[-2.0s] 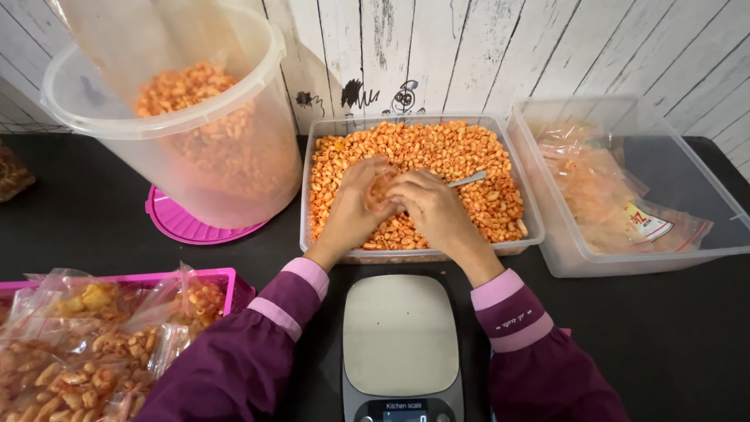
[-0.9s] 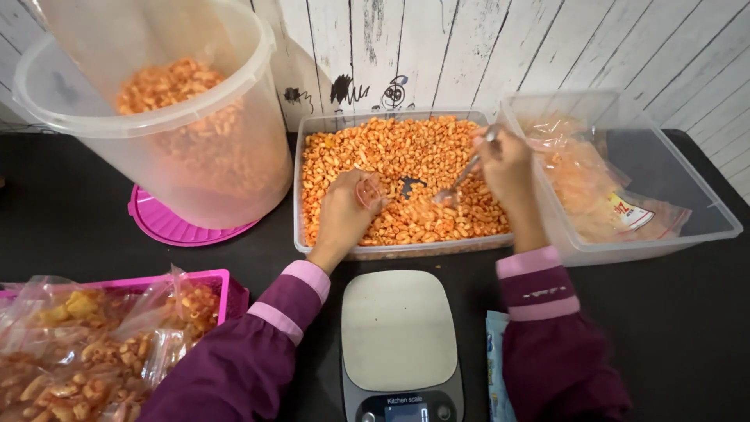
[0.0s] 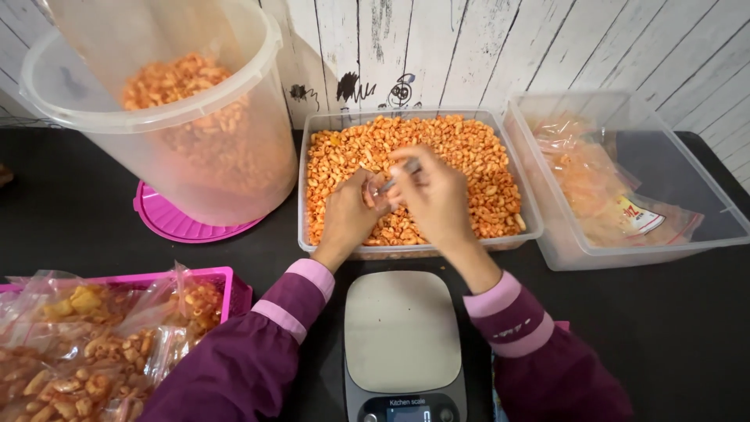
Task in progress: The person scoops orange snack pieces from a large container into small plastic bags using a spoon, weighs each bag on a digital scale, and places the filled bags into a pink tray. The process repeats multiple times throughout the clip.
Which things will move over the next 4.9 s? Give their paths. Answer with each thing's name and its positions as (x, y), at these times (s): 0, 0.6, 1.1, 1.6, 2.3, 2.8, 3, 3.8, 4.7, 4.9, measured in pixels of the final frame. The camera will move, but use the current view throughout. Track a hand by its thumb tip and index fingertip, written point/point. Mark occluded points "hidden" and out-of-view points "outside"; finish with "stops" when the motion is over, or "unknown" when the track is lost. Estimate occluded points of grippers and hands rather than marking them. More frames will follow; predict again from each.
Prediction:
metal spoon: (396, 179) (445, 176) (442, 161) (464, 139) (437, 181) stops
small clear zip bag of snacks: (376, 195) (373, 191) (376, 192) (371, 186) (381, 192) (400, 214) (396, 254) (410, 334) stops
left hand: (395, 206)/(381, 188) (392, 200)/(376, 188) (395, 202)/(377, 183) (396, 183)/(386, 165) (398, 175)/(395, 159) (404, 191)/(405, 168) (392, 232)/(396, 218) (373, 292)/(366, 267) (380, 305)/(381, 273) (388, 301)/(397, 288)
right hand: (395, 170)/(391, 157) (464, 150)/(462, 144) (475, 135)/(477, 124) (508, 117)/(508, 99) (444, 162)/(459, 132) (407, 183)/(407, 169) (410, 225)/(409, 213) (454, 272)/(448, 263) (450, 276)/(444, 268) (430, 294)/(426, 271)

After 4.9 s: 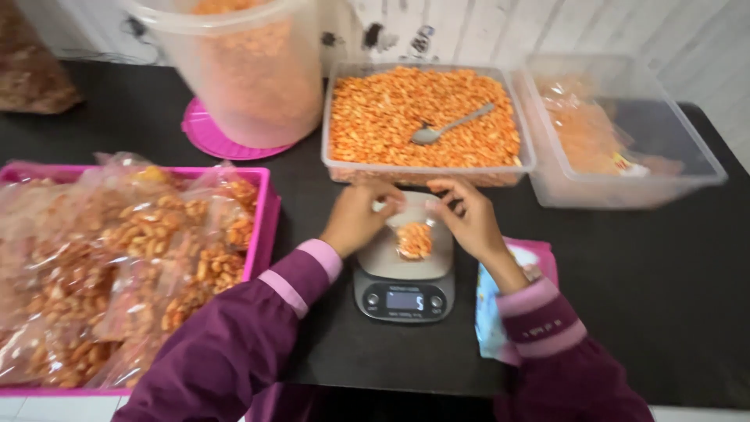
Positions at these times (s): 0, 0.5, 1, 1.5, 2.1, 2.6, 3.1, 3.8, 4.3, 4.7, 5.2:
small clear zip bag of snacks: (412, 234) (334, 210) (52, 254) (85, 250) hidden hidden hidden hidden hidden hidden hidden
small empty clear zip bag: hidden hidden hidden hidden hidden hidden hidden (598, 93) (603, 101) (598, 89) (592, 76)
plastic pack of empty zip bags: (588, 137) (588, 137) (588, 137) (588, 137) (588, 137) (588, 137) (570, 155) (581, 145) (598, 140) stops
left hand: (397, 205)/(406, 197) (321, 204)/(320, 203) (26, 243)/(17, 234) outside (347, 135)/(347, 115) (565, 138)/(568, 130) (558, 162)/(565, 155) (599, 88)/(592, 93) (610, 96)/(608, 96) (590, 77)/(587, 76) (584, 42)/(584, 45)
right hand: (433, 204)/(431, 183) (353, 182)/(352, 176) (55, 244)/(40, 222) (76, 294)/(56, 250) (378, 139)/(372, 98) (619, 146)/(621, 131) (588, 169)/(581, 163) (602, 155)/(608, 137) (597, 138)/(603, 99) (595, 142)/(600, 139) (591, 132)/(619, 76)

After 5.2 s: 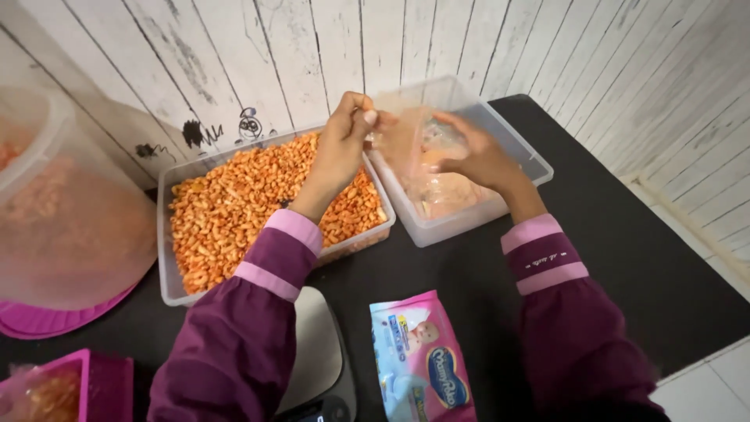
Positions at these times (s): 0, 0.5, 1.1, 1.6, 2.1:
small empty clear zip bag: (398, 138) (380, 159) (258, 212) (270, 200) (258, 252)
left hand: (377, 111)/(378, 113) (338, 128)/(343, 128) (216, 200)/(219, 202) (218, 238)/(216, 230) (272, 263)/(259, 247)
right hand: (431, 175)/(434, 115) (408, 170)/(411, 126) (324, 196)/(318, 162) (295, 192)/(303, 188) (251, 243)/(261, 243)

